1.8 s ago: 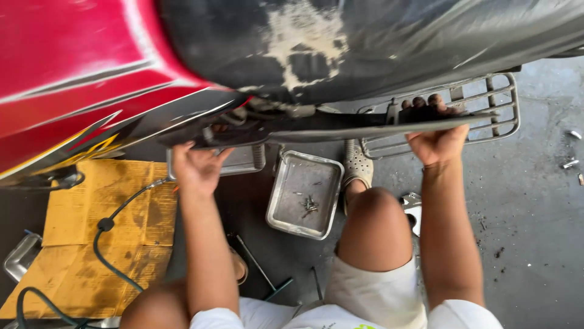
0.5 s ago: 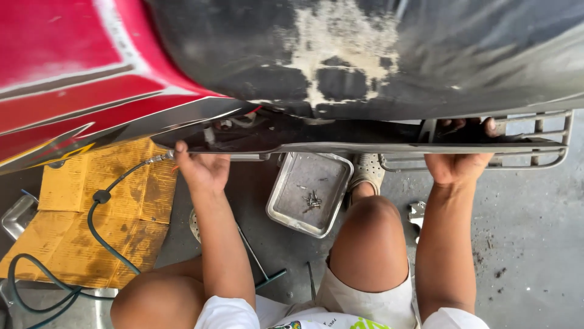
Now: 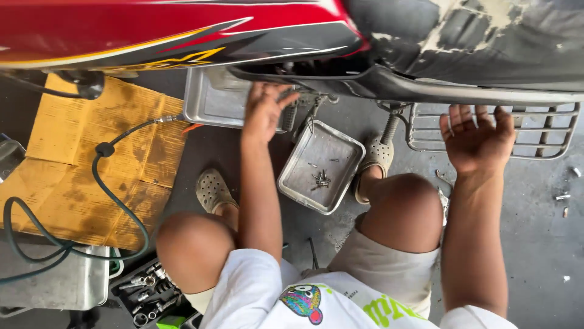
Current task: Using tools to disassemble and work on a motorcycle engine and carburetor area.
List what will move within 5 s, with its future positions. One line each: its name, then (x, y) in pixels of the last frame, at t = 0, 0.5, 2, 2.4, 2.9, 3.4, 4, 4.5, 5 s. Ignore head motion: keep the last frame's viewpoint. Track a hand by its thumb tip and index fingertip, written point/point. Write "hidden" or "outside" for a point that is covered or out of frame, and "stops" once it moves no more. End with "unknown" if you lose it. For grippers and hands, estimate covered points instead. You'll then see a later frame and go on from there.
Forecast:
long black motorcycle side cover: (388, 85) (382, 101) (382, 101) (382, 101) (382, 101) (382, 101) (382, 101) (382, 101) (371, 102)
left hand: (278, 101)/(275, 92) (357, 112)/(362, 98) (345, 131)/(334, 96) (348, 121)/(326, 93) (346, 121)/(323, 92) (342, 121)/(322, 92) (298, 146)/(299, 140) (284, 113)/(274, 94) (275, 98)/(274, 88)
right hand: (499, 108)/(479, 106) (346, 129)/(358, 129) (342, 138)/(352, 130) (350, 127)/(355, 125) (354, 127)/(358, 127) (356, 132)/(359, 125) (357, 134)/(362, 129) (337, 131)/(342, 123) (379, 135)/(395, 102)

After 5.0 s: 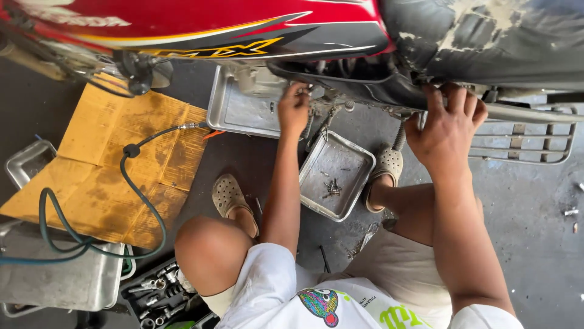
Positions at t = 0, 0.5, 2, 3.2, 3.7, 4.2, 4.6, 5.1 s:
long black motorcycle side cover: (403, 91) (404, 105) (419, 111) stops
white electrical connector plug: hidden (413, 73) hidden (411, 85) (409, 89) (410, 90) (416, 95) (420, 90)
left hand: (305, 97)/(305, 87) (395, 104)/(388, 75) (385, 88)/(390, 73) (394, 85)/(385, 86) (383, 71)/(377, 79) (405, 94)/(404, 82) (388, 91)/(389, 97) (405, 93)/(395, 97)
right hand: (411, 120)/(427, 88) (406, 137)/(415, 105) (402, 106)/(401, 92) (401, 103)/(406, 98) (404, 106)/(406, 100) (404, 104)/(402, 93) (414, 103)/(411, 94) (415, 99)/(417, 84)

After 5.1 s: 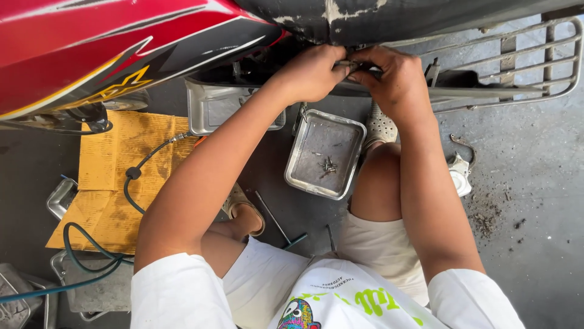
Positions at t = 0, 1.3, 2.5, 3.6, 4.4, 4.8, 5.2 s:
long black motorcycle side cover: (354, 90) (365, 87) (313, 87) (306, 88) (326, 71) stops
white electrical connector plug: (352, 67) hidden (354, 82) (292, 84) (286, 55) stops
left hand: (347, 69)/(339, 76) (325, 111)/(330, 103) (273, 114)/(283, 99) (237, 100)/(233, 80) (237, 119)/(243, 117) (195, 96)/(208, 95) (199, 94)/(218, 91)
right hand: (356, 74)/(352, 59) (380, 73)/(388, 67) (357, 91)/(360, 75) (286, 89)/(292, 75) (276, 150)/(276, 142) (245, 110)/(261, 83) (248, 68)/(256, 64)

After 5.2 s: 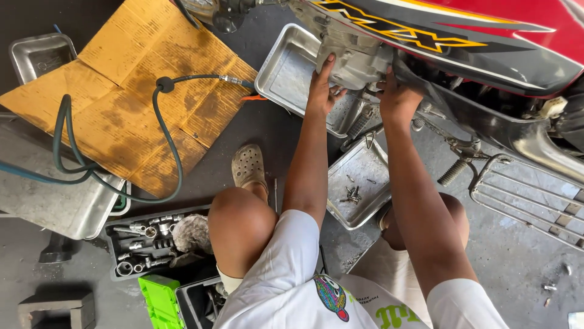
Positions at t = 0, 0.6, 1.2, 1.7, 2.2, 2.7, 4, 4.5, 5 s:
T-handle socket wrench: (276, 194) (276, 194) (276, 194) (276, 194) (272, 194) (284, 188) (349, 117) (344, 111) (340, 110)
left hand: (331, 56)/(327, 63) (327, 61)/(324, 63) (325, 74)/(317, 72) (300, 113)/(301, 116) (286, 213)/(280, 215) (288, 203)/(278, 200) (338, 135)/(339, 122) (335, 133)/(335, 124) (346, 134)/(350, 129)
right hand: (391, 67)/(393, 68) (389, 69)/(388, 73) (348, 93)/(362, 77) (342, 84)/(357, 69) (349, 108)/(348, 98) (361, 112)/(361, 111) (352, 94)/(346, 93) (332, 132)/(331, 136) (321, 134)/(328, 136)

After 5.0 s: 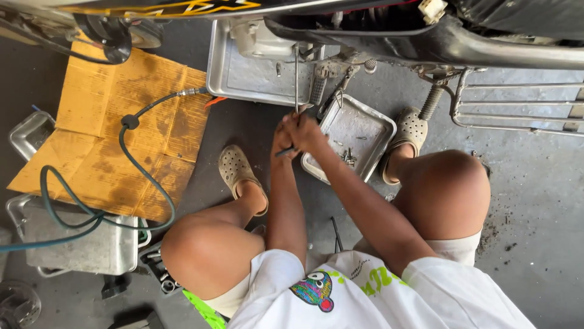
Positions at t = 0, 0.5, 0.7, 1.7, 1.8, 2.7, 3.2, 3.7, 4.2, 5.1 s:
T-handle socket wrench: (297, 99) (291, 106) (287, 107) (281, 103) (281, 102) (282, 116) (284, 117) (288, 140) (278, 186) hidden
left hand: (316, 117)/(319, 110) (295, 115)/(296, 115) (292, 113)/(290, 112) (284, 108)/(279, 102) (281, 108)/(277, 101) (284, 108)/(284, 107) (285, 103)/(287, 105) (288, 129)/(290, 130) (276, 182)/(273, 182) (262, 108)/(262, 114)
right hand: (288, 129)/(297, 128) (283, 93)/(289, 91) (276, 89)/(290, 86) (276, 90)/(279, 85) (273, 88)/(282, 83) (280, 81)/(287, 59) (283, 76)/(287, 58) (280, 91)/(286, 86) (326, 144)/(331, 148) (329, 150)/(331, 149)

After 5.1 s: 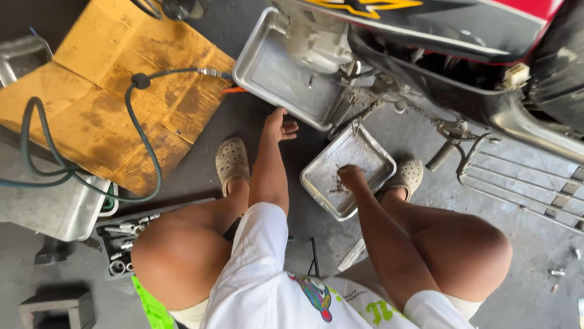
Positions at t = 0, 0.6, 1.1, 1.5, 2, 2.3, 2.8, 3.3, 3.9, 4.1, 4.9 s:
large empty steel tray: (290, 75) (283, 78) (213, 106) (313, 162) (292, 128) (235, 122) (275, 76) (278, 79) (295, 82) (288, 83) (282, 84)
left hand: (287, 111)/(282, 116) (293, 115)/(288, 117) (236, 158)/(231, 158) (254, 167)/(240, 153) (239, 163)/(232, 155) (248, 164)/(250, 166) (288, 108)/(286, 113) (291, 112)/(285, 119) (290, 109)/(288, 111) (292, 116)/(292, 119) (283, 50)/(284, 43)
right hand: (335, 170)/(336, 169) (340, 169)/(340, 166) (299, 138)/(300, 144) (295, 128)/(298, 136) (309, 122)/(312, 127) (324, 130)/(338, 131) (329, 188)/(333, 169) (330, 67)/(343, 75) (335, 58)/(337, 78) (332, 55)/(333, 84) (338, 56)/(342, 62)

